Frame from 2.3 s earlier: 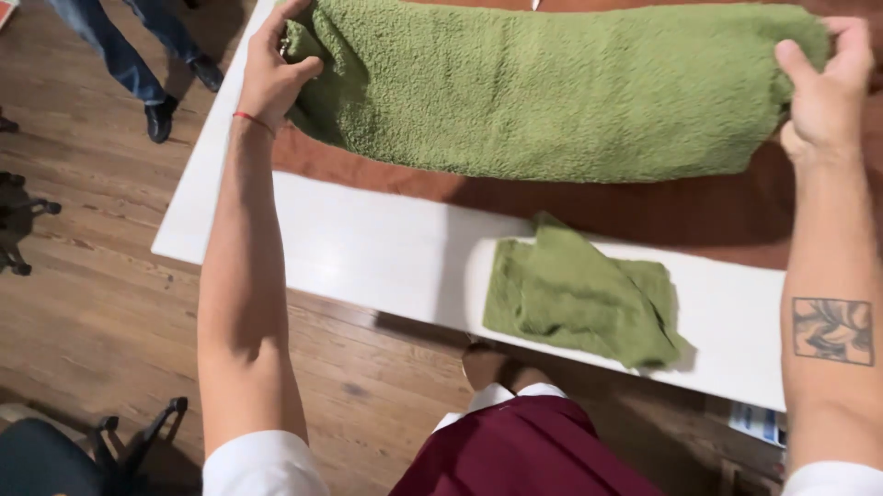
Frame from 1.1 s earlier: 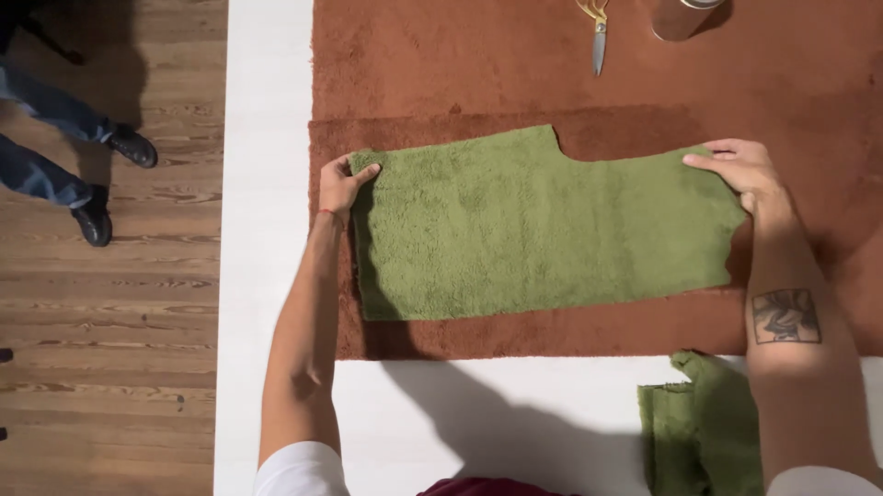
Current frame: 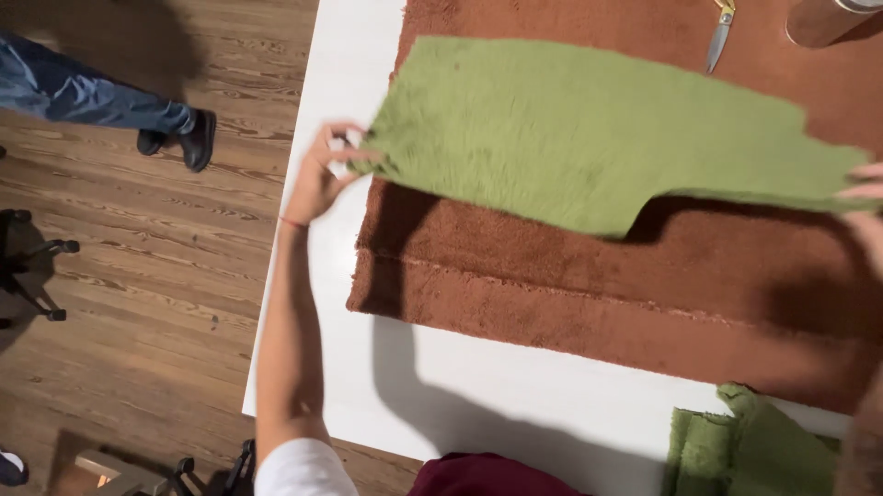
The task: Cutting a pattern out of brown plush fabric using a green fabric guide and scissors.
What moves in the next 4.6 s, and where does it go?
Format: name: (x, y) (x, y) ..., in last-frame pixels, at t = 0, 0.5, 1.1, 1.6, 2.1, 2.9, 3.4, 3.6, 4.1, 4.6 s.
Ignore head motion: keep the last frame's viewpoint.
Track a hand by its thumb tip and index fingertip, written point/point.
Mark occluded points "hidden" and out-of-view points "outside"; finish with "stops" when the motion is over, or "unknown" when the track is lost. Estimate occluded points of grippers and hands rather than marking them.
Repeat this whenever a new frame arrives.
green plush fabric pattern piece: (600, 135) (582, 174) (572, 200) (589, 195) (594, 219) (615, 217) (588, 196) (608, 191) (617, 178) (624, 162)
left hand: (374, 176)/(379, 156) (389, 217)/(401, 196) (412, 252)/(401, 233) (441, 279)/(421, 254) (427, 290)/(408, 264) (463, 263)/(453, 229) (558, 102)/(558, 80) (560, 109)/(554, 99) (555, 97)/(549, 86) (632, 131)/(629, 87)
right hand: (823, 218)/(834, 211) (778, 244)/(781, 236) (684, 264)/(684, 210) (471, 127)/(478, 109) (481, 125)/(485, 113) (514, 141)/(529, 101) (799, 138)/(823, 127) (783, 135)/(795, 129) (776, 132)/(801, 127) (762, 152)/(803, 117)

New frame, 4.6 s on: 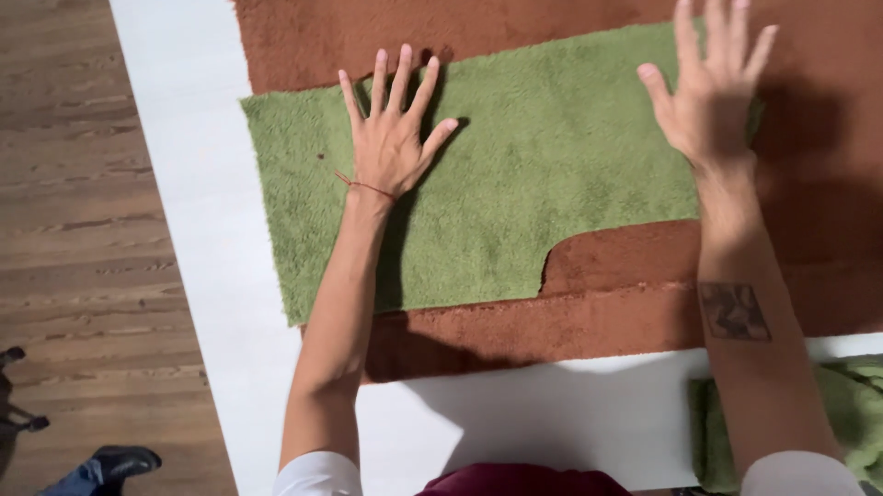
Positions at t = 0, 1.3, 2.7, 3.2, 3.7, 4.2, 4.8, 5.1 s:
gold-handled scissors: outside outside outside outside outside (736, 94) (405, 206) (385, 260)
left hand: (458, 121)/(433, 60) (306, 250)/(270, 228) (236, 361)/(230, 330) (145, 363)/(162, 344) (106, 271)/(122, 253) (148, 186)/(163, 170) (258, 218)/(294, 155) (330, 310)/(346, 300)
right hand: (640, 75)/(679, 11) (633, 172)/(692, 119) (276, 426)/(283, 401) (150, 295)/(162, 273) (370, 46)/(381, 37) (691, 83)/(731, 89) (378, 224)/(384, 220) (370, 407)/(393, 373)

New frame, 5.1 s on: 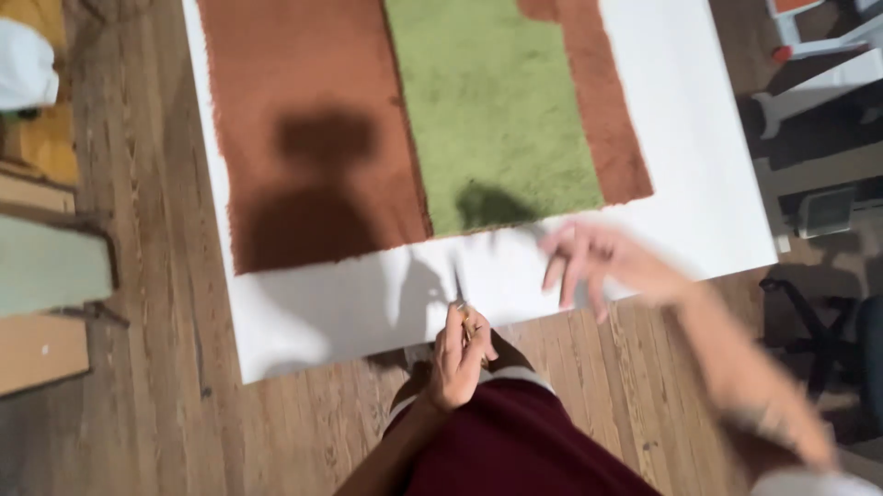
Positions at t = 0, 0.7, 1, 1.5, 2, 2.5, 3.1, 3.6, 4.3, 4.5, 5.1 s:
gold-handled scissors: (461, 306) (720, 148) (737, 134) (722, 119) (718, 128) (709, 118) (698, 130) (700, 122) (698, 130) (700, 122) (701, 109)
left hand: (487, 327)/(481, 318) (695, 178)/(686, 160) (632, 146)/(625, 117) (646, 137)/(639, 115) (649, 127)/(642, 114) (667, 130)/(666, 112) (668, 127)/(670, 115) (668, 127)/(669, 117) (667, 133)/(671, 119) (669, 132)/(672, 117) (672, 131)/(676, 113)
right hand: (554, 282)/(530, 265) (673, 239)/(657, 212) (726, 180)/(703, 214) (713, 151)/(697, 199) (711, 158)/(688, 203) (702, 153)/(683, 194) (687, 170)/(674, 204) (687, 172)/(684, 202) (680, 186)/(691, 207) (686, 175)/(689, 200) (684, 163)/(688, 187)

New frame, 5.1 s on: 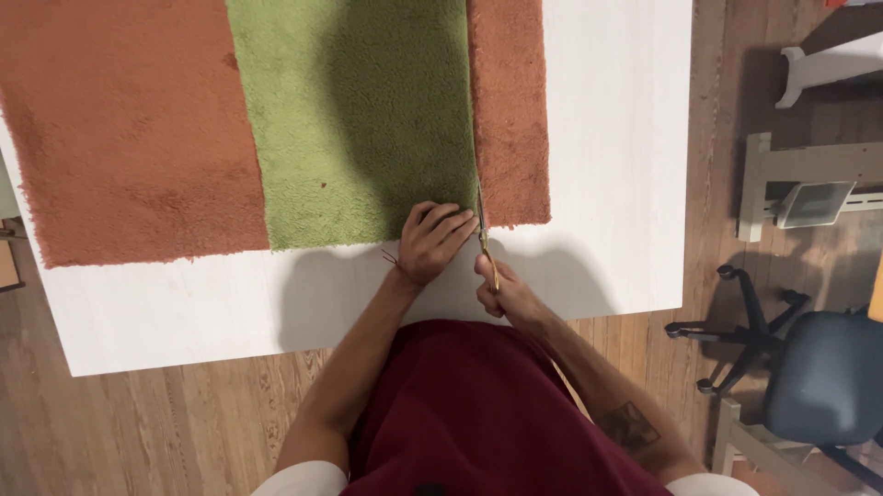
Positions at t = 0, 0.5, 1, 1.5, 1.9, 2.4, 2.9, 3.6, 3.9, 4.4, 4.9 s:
gold-handled scissors: (484, 238) (483, 236) (486, 232) (483, 226) (477, 227) (475, 222) (479, 221) (473, 222) (467, 210) (468, 204) (465, 183)
left hand: (465, 236)/(473, 216) (464, 238)/(472, 219) (467, 241)/(475, 224) (467, 247)/(475, 229) (472, 250)/(471, 223) (472, 250)/(468, 228) (475, 249)/(471, 227) (466, 248)/(461, 227) (464, 249)/(460, 226) (460, 253)/(458, 229) (460, 257)/(458, 233)
right hand: (482, 258)/(483, 280) (482, 255)/(483, 277) (487, 249)/(484, 272) (484, 244)/(475, 264) (476, 242)/(467, 266) (478, 236)/(465, 260) (481, 236)/(469, 263) (472, 240)/(470, 260) (469, 227)/(468, 252) (467, 221)/(458, 240) (468, 200)/(462, 226)

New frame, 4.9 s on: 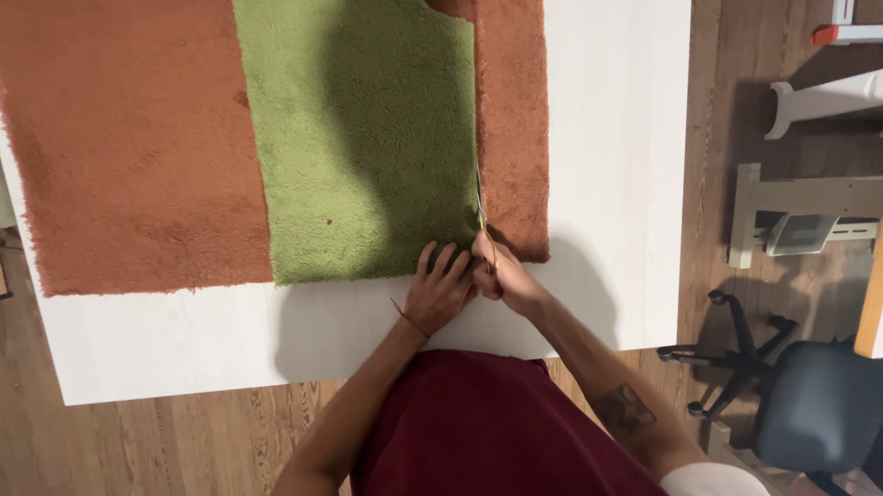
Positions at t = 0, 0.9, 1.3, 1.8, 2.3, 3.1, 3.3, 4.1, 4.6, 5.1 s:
gold-handled scissors: (481, 218) (476, 200) (476, 188) (471, 163) (468, 153) (448, 117) (441, 105) (431, 94) (436, 86) (426, 88)
left hand: (475, 287)/(474, 264) (476, 284)/(471, 261) (476, 284)/(471, 264) (475, 284)/(475, 256) (472, 280)/(473, 252) (462, 275)/(461, 248) (458, 278)/(459, 249) (451, 289)/(449, 262) (442, 294)/(443, 268) (446, 307)/(445, 280)
right hand: (485, 234)/(478, 258) (471, 211)/(472, 235) (473, 199)/(469, 224) (469, 178)/(466, 205) (461, 162)/(464, 189) (443, 130)/(443, 159) (439, 120)/(437, 148) (425, 114)/(428, 135) (432, 98)/(436, 131) (428, 98)/(425, 130)

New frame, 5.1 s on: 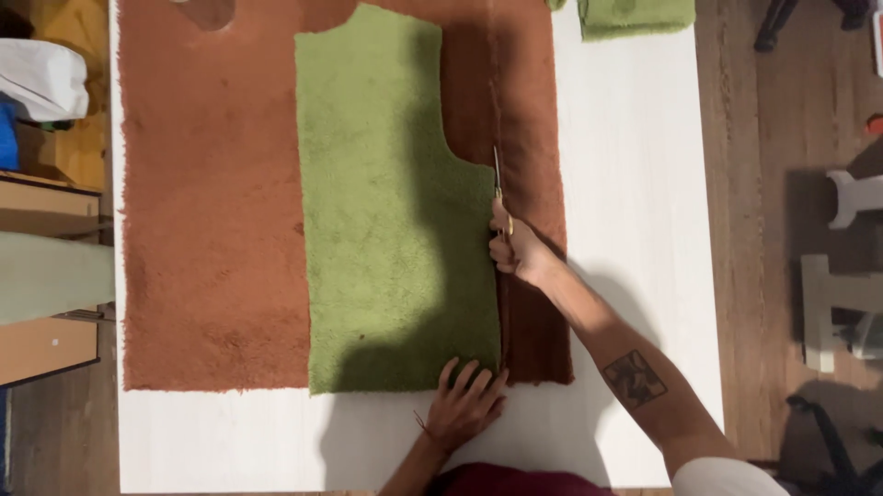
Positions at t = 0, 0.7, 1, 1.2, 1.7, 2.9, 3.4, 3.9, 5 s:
gold-handled scissors: (498, 194) (492, 266) (485, 281) (479, 286) (477, 283) (501, 263) (495, 255) (482, 244) (470, 248)
left hand: (501, 399)/(503, 374) (438, 458)/(446, 434) (436, 479)/(400, 433) (426, 479)/(382, 437) (430, 348)/(409, 339) (448, 255)/(423, 248) (449, 253)/(433, 250) (447, 255)/(434, 246) (441, 252)/(430, 252)
right hand: (499, 203)/(495, 230) (496, 265)/(506, 296) (491, 281)/(506, 306) (483, 285)/(500, 310) (481, 287)/(498, 310) (501, 247)/(528, 274) (508, 260)/(535, 271) (497, 257)/(525, 257) (487, 264)/(507, 273)

